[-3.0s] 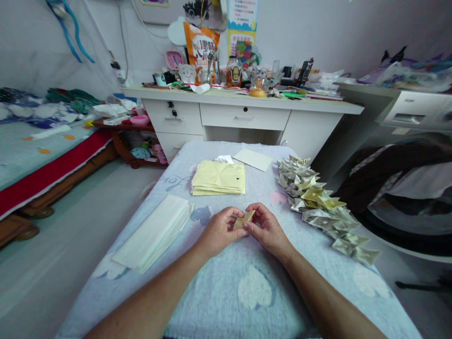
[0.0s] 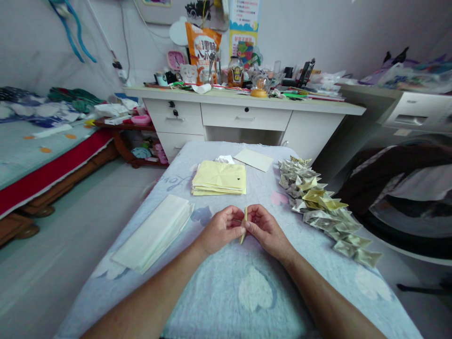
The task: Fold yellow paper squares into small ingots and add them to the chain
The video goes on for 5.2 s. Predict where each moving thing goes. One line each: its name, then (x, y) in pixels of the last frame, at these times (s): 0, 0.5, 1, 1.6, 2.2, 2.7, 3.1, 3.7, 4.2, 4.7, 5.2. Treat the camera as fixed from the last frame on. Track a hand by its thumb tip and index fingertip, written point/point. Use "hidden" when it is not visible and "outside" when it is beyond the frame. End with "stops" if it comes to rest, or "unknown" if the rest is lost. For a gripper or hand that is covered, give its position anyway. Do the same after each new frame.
left hand: (247, 230)/(244, 219) (247, 229)/(244, 219) (245, 227)/(244, 217) (245, 227)/(248, 216) (245, 223)/(245, 214) (242, 219)/(242, 220) (244, 217)/(243, 212) (241, 222)/(243, 217) (239, 227)/(244, 225) (238, 232)/(245, 224) (241, 226)/(243, 228)
right hand: (246, 223)/(246, 216) (247, 223)/(247, 215) (246, 223)/(247, 216) (250, 226)/(248, 220) (254, 226)/(249, 219) (249, 226)/(248, 219) (243, 222)/(246, 229) (250, 218)/(249, 214) (250, 223)/(248, 222) (250, 236)/(243, 225) (246, 230)/(243, 226)

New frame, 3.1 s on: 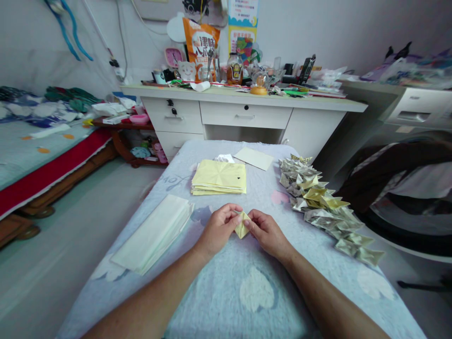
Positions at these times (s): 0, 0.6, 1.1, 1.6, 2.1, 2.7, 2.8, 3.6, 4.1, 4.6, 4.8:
left hand: (244, 216)/(243, 212) (241, 221)/(243, 216) (239, 227)/(244, 224) (239, 231)/(245, 224) (242, 225)/(243, 228) (239, 224)/(240, 227) (239, 224)/(239, 226) (239, 223)/(239, 225) stops
right hand: (244, 222)/(247, 229) (250, 217)/(249, 213) (250, 222)/(248, 221) (251, 235)/(244, 225) (247, 229)/(244, 226) (248, 224)/(246, 224) (247, 223)/(247, 225) (251, 223)/(251, 224) stops

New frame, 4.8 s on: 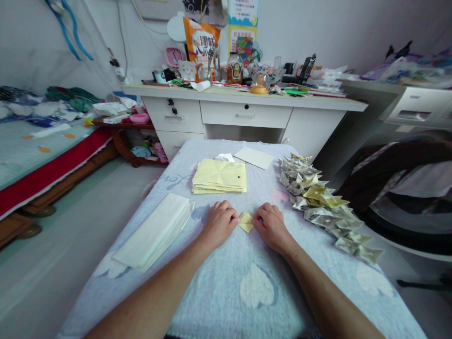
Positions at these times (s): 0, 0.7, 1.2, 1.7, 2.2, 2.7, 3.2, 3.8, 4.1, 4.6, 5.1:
left hand: (239, 219)/(237, 221) (238, 218)/(236, 221) (235, 216)/(236, 218) (243, 220)/(248, 220) (242, 218)/(247, 219) (242, 220)/(246, 221) (240, 219)/(239, 219) (238, 219)/(236, 219) (238, 220)/(237, 216) (242, 222)/(243, 217) (245, 219)/(243, 220)

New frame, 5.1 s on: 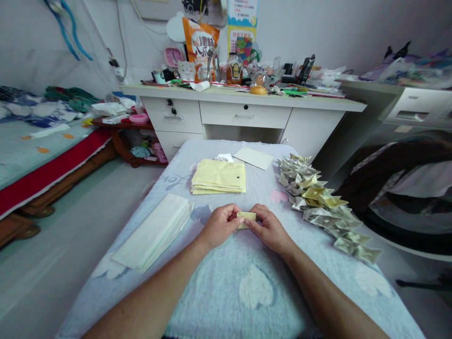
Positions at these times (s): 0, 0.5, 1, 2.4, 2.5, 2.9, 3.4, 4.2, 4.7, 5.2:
left hand: (244, 219)/(242, 220) (245, 224)/(242, 223) (247, 220)/(241, 219) (240, 223)/(239, 226) (240, 222)/(238, 225) (238, 222)/(235, 225) (237, 223)/(236, 222) stops
right hand: (244, 219)/(248, 224) (247, 217)/(251, 229) (249, 214)/(250, 218) (248, 224)/(249, 226) (248, 223)/(250, 226) (249, 221)/(252, 225) (250, 222)/(250, 222) (247, 222)/(250, 218) (255, 222)/(252, 217) (246, 225)/(248, 222)

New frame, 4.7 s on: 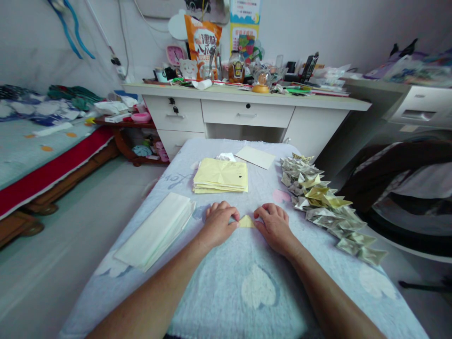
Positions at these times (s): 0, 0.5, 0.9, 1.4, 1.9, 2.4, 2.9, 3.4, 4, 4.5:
left hand: (237, 224)/(238, 221) (237, 224)/(241, 221) (246, 225)/(246, 227) (239, 212)/(241, 208) (247, 224)/(247, 216) (246, 221)/(247, 213) (247, 222)/(248, 213) (249, 218)/(248, 214) (244, 219)/(248, 208) (244, 219)/(249, 212)
right hand: (257, 221)/(254, 217) (248, 225)/(250, 221) (248, 223)/(251, 224) (249, 224)/(246, 223) (250, 218)/(251, 225) (249, 219)/(251, 216) (251, 219)/(252, 215) (252, 218)/(254, 214) (254, 221)/(248, 213) (252, 221)/(248, 218)

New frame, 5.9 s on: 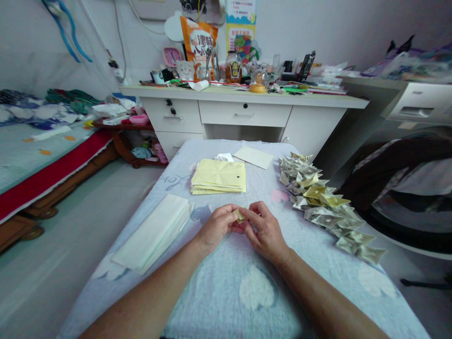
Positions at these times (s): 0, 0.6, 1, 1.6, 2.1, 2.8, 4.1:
small folded yellow paper: (239, 217) (241, 217) (242, 217) (242, 220) (245, 221) (247, 223) (243, 216)
left hand: (242, 214)/(245, 213) (251, 219)/(244, 215) (250, 222)/(243, 221) (252, 226)/(243, 227) (254, 228)/(243, 228) (251, 224)/(245, 226) (247, 222)/(242, 223)
right hand: (246, 224)/(237, 210) (246, 217)/(247, 216) (246, 216)/(248, 223) (245, 219)/(246, 228) (248, 223)/(249, 227) (252, 216)/(250, 223) (247, 217)/(250, 224)

